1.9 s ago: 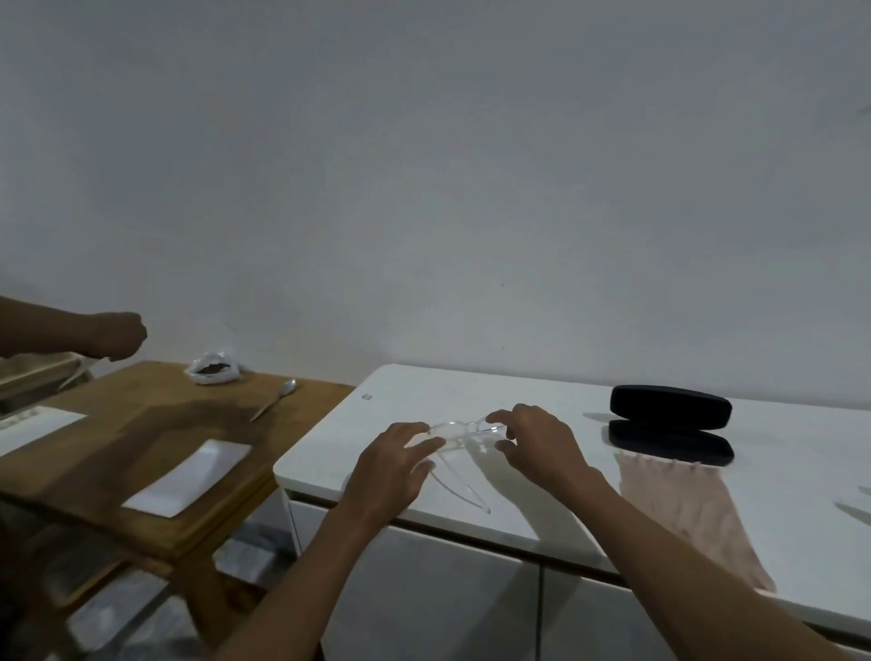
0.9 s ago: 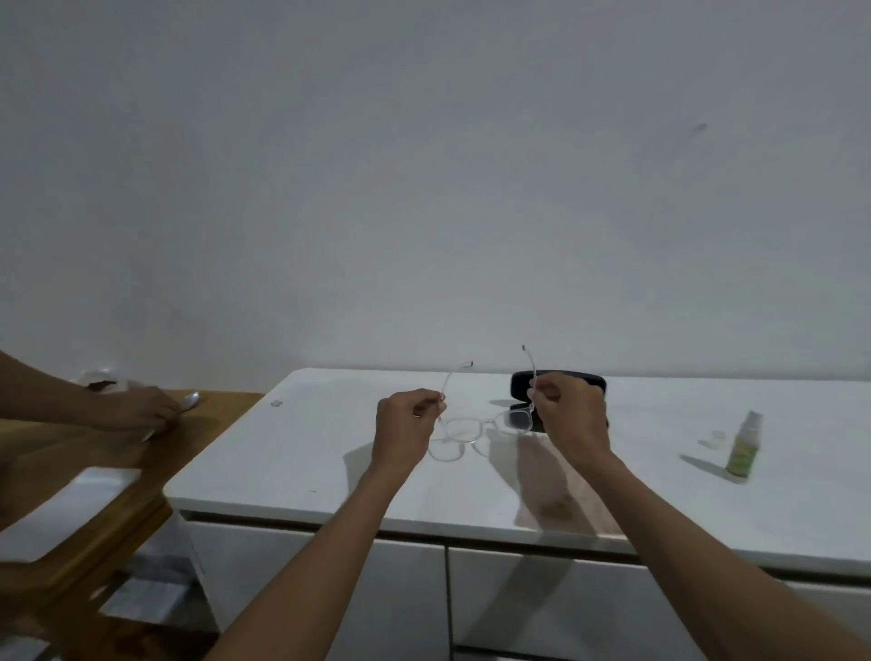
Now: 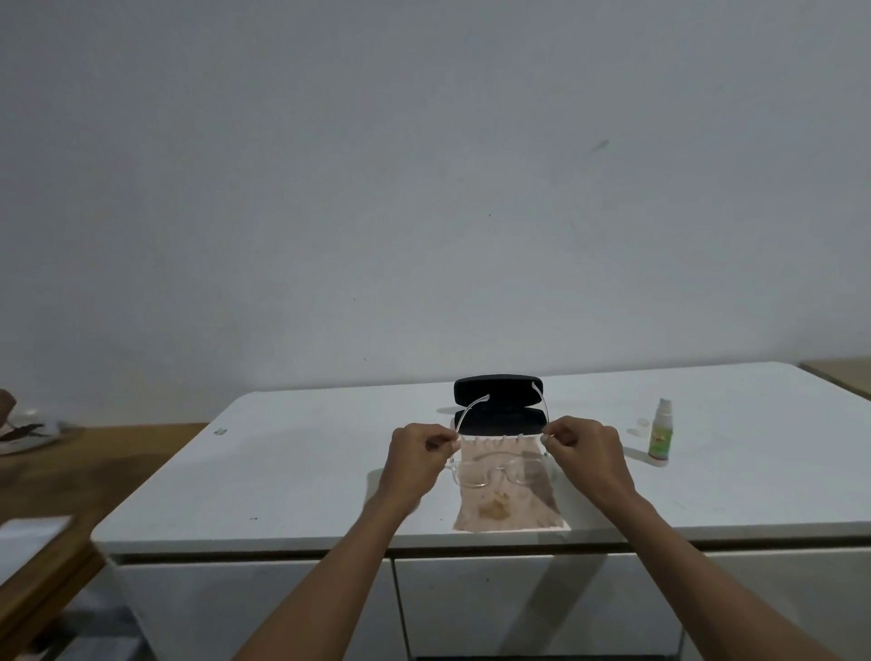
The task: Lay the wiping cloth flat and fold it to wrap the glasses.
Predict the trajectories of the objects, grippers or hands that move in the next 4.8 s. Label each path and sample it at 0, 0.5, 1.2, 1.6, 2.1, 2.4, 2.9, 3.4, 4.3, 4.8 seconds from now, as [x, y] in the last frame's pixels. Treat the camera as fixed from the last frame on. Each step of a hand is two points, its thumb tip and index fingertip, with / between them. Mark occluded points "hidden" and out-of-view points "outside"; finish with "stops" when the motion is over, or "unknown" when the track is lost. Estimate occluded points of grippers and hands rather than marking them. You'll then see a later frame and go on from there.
left hand: [455, 447]/[456, 439] [449, 442]/[454, 439] [466, 441]/[467, 438] [455, 443]/[461, 445] [446, 456]/[464, 469] [441, 453]/[465, 463] [491, 483]/[474, 481] [467, 466]/[468, 465] [481, 519]/[480, 514] [470, 475]/[468, 484]
right hand: [547, 438]/[544, 435] [553, 437]/[547, 437] [546, 438]/[535, 439] [556, 438]/[541, 447] [548, 441]/[541, 460] [561, 437]/[556, 447] [533, 467]/[538, 473] [518, 473]/[524, 479] [551, 522]/[546, 513] [550, 464]/[544, 467]

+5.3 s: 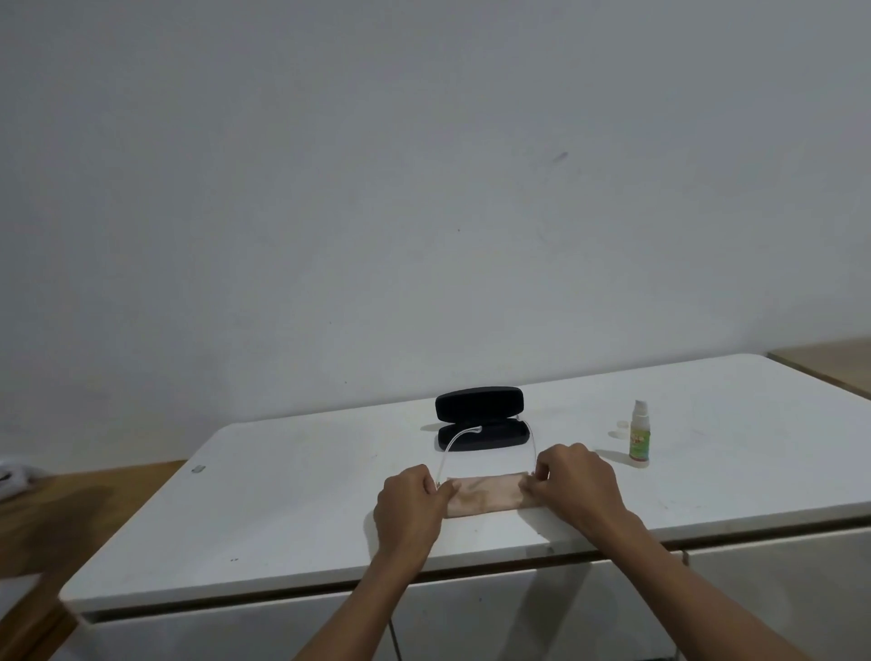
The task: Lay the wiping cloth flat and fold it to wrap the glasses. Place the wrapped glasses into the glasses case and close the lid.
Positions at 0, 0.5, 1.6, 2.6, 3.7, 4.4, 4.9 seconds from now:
clear-framed glasses: [487, 491] [487, 489] [481, 482] [483, 485] [480, 422] stops
pinkish-beige wiping cloth: [489, 495] [487, 496] [487, 496] [484, 495] [480, 431] stops
left hand: [454, 475]/[431, 501] [441, 478]/[444, 470] [425, 480]/[448, 471] [466, 517]/[464, 482] [460, 435]/[463, 417] [461, 433]/[464, 419] [449, 431]/[453, 428]
right hand: [526, 473]/[544, 483] [524, 461]/[525, 454] [508, 463]/[501, 454] [508, 503]/[492, 463] [505, 424]/[495, 415] [494, 423]/[490, 409] [513, 429]/[511, 438]

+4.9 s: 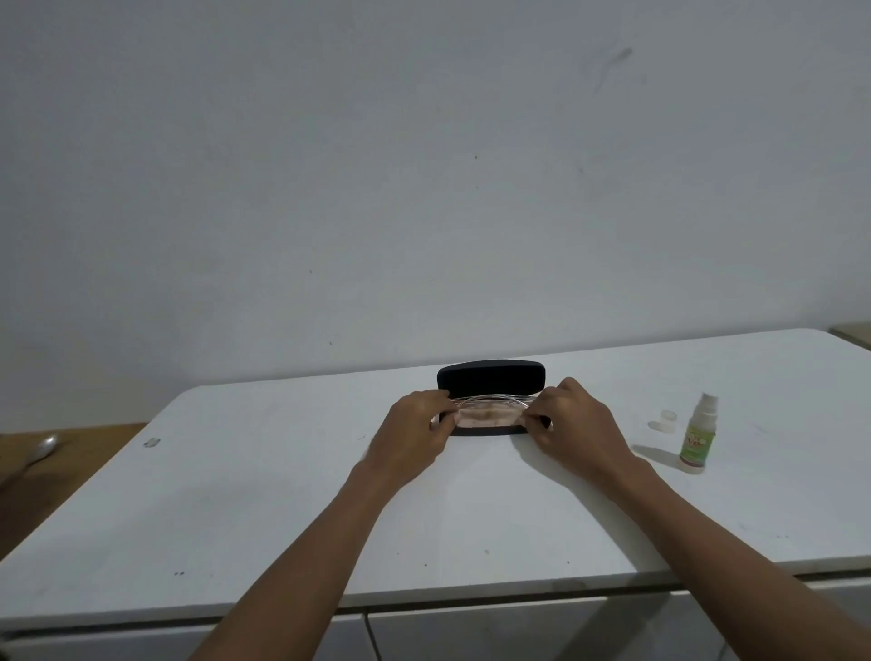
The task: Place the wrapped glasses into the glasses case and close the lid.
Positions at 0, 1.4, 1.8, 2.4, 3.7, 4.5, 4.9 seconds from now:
black glasses case: [491, 395] [491, 395] [491, 395] [491, 395] [490, 413] [479, 384] [471, 362]
left hand: [453, 413]/[458, 409] [452, 434]/[452, 436] [453, 436]/[446, 441] [444, 429]/[451, 423] [459, 432]/[462, 405] [455, 405]/[453, 375] [449, 383]/[446, 356]
right hand: [531, 415]/[528, 425] [537, 426]/[533, 429] [539, 419]/[542, 430] [548, 419]/[532, 424] [525, 426]/[522, 408] [514, 398]/[506, 374] [503, 373]/[496, 354]

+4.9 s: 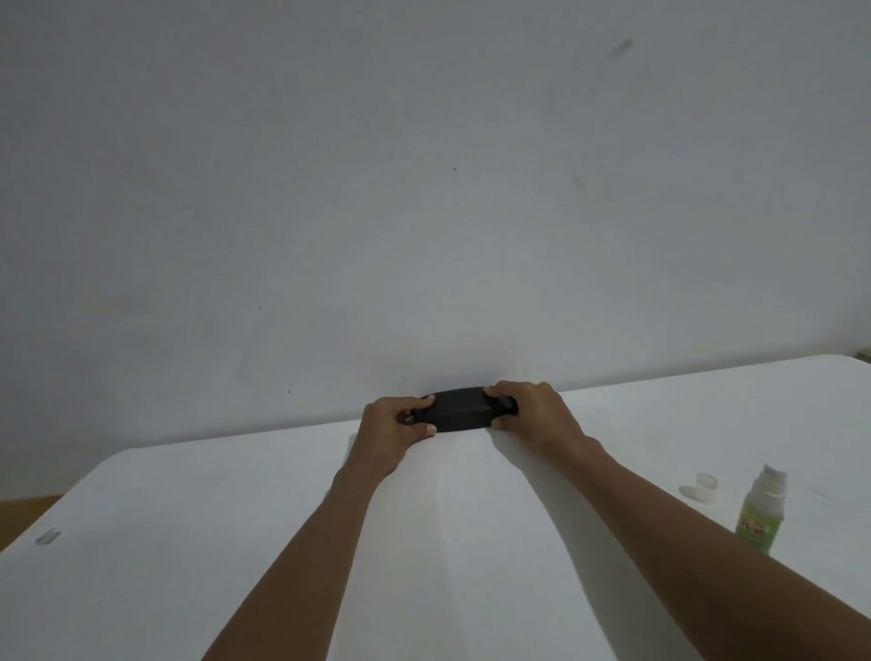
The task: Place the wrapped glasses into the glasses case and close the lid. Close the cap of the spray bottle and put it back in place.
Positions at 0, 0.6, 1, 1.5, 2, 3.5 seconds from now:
small spray bottle with green label: [761, 512] [761, 512] [761, 512] [752, 505] [750, 499] [666, 447]
clear spray bottle cap: [705, 487] hidden hidden hidden [714, 411] [666, 405]
left hand: [432, 437]/[428, 402] [476, 455]/[474, 421] [670, 492]/[675, 475] [745, 492]/[746, 522] [746, 431]/[728, 407] [541, 464]/[495, 436]
right hand: [497, 422]/[488, 398] [568, 382]/[554, 356] [786, 449]/[784, 419] [753, 511]/[750, 474] [748, 506]/[749, 485] [665, 466]/[668, 446]

